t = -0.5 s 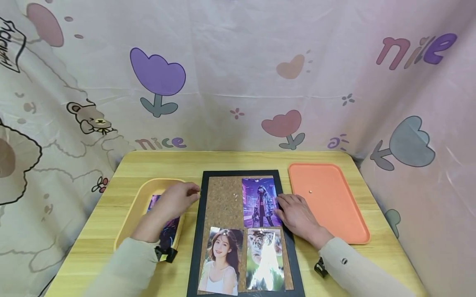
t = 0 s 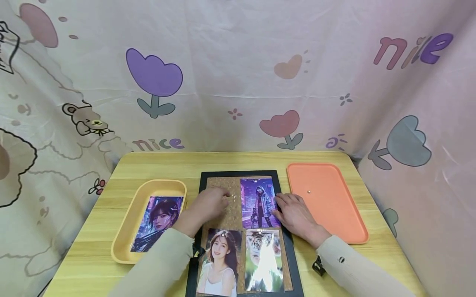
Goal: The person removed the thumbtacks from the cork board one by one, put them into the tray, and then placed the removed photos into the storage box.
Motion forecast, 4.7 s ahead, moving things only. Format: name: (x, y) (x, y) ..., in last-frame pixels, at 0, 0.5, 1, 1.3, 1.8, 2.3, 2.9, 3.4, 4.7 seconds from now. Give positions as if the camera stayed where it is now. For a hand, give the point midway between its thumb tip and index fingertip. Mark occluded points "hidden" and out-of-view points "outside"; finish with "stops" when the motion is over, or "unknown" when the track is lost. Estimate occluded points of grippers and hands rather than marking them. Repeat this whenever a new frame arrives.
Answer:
left hand: (224, 200) (241, 199) (242, 204) (242, 205) unknown
right hand: (270, 206) (270, 206) (270, 206) (270, 205) (270, 198) (257, 184) (251, 181) stops

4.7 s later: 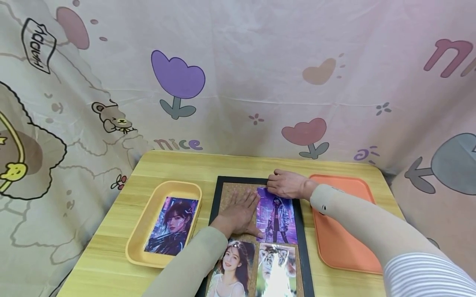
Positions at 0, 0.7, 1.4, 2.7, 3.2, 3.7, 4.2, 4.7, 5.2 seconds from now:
right hand: (268, 192) (267, 190) (268, 190) (293, 189) (310, 192) (330, 200) (344, 202) (344, 203) (326, 203)

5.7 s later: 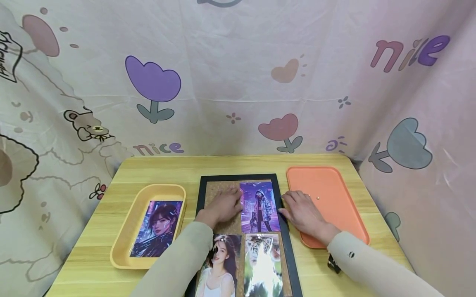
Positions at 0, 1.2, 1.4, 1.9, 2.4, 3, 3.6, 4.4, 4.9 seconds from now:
purple hooded figure photo: (260, 207) (259, 207) (259, 207) (259, 206) (259, 206) (256, 206) (252, 203) (249, 198) (240, 196)
left hand: (238, 199) (228, 192) (229, 192) (231, 188) (238, 188) (241, 197) (235, 193) (230, 188) (222, 185)
right hand: (277, 205) (271, 216) (271, 216) unknown

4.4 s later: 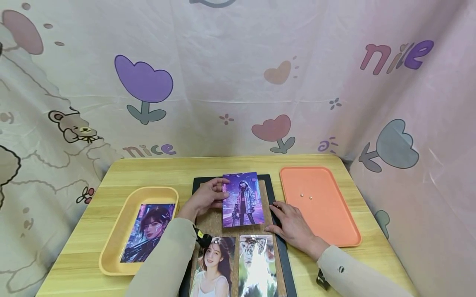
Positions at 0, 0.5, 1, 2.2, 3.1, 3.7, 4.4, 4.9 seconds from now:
purple hooded figure photo: (242, 200) (234, 198) (210, 197) (139, 225) (143, 228) (144, 230) (147, 230) (151, 235)
left hand: (224, 189) (215, 186) (192, 185) (122, 210) (130, 215) (128, 218) (132, 218) (127, 216)

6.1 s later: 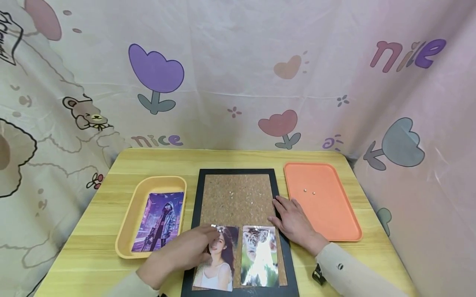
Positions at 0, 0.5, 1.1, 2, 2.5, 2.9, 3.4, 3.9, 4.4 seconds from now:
left hand: (211, 250) (215, 253) (220, 249) (210, 261) stops
right hand: (268, 210) (267, 210) (263, 210) (258, 209) (244, 214) (238, 216) (232, 228) (229, 227) (216, 226)

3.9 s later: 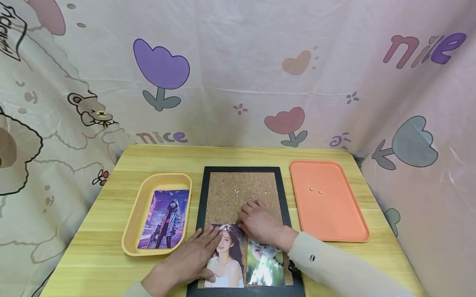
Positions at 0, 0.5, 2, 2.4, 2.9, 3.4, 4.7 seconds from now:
right hand: (234, 226) (221, 225) (215, 236) (214, 236) (216, 235) stops

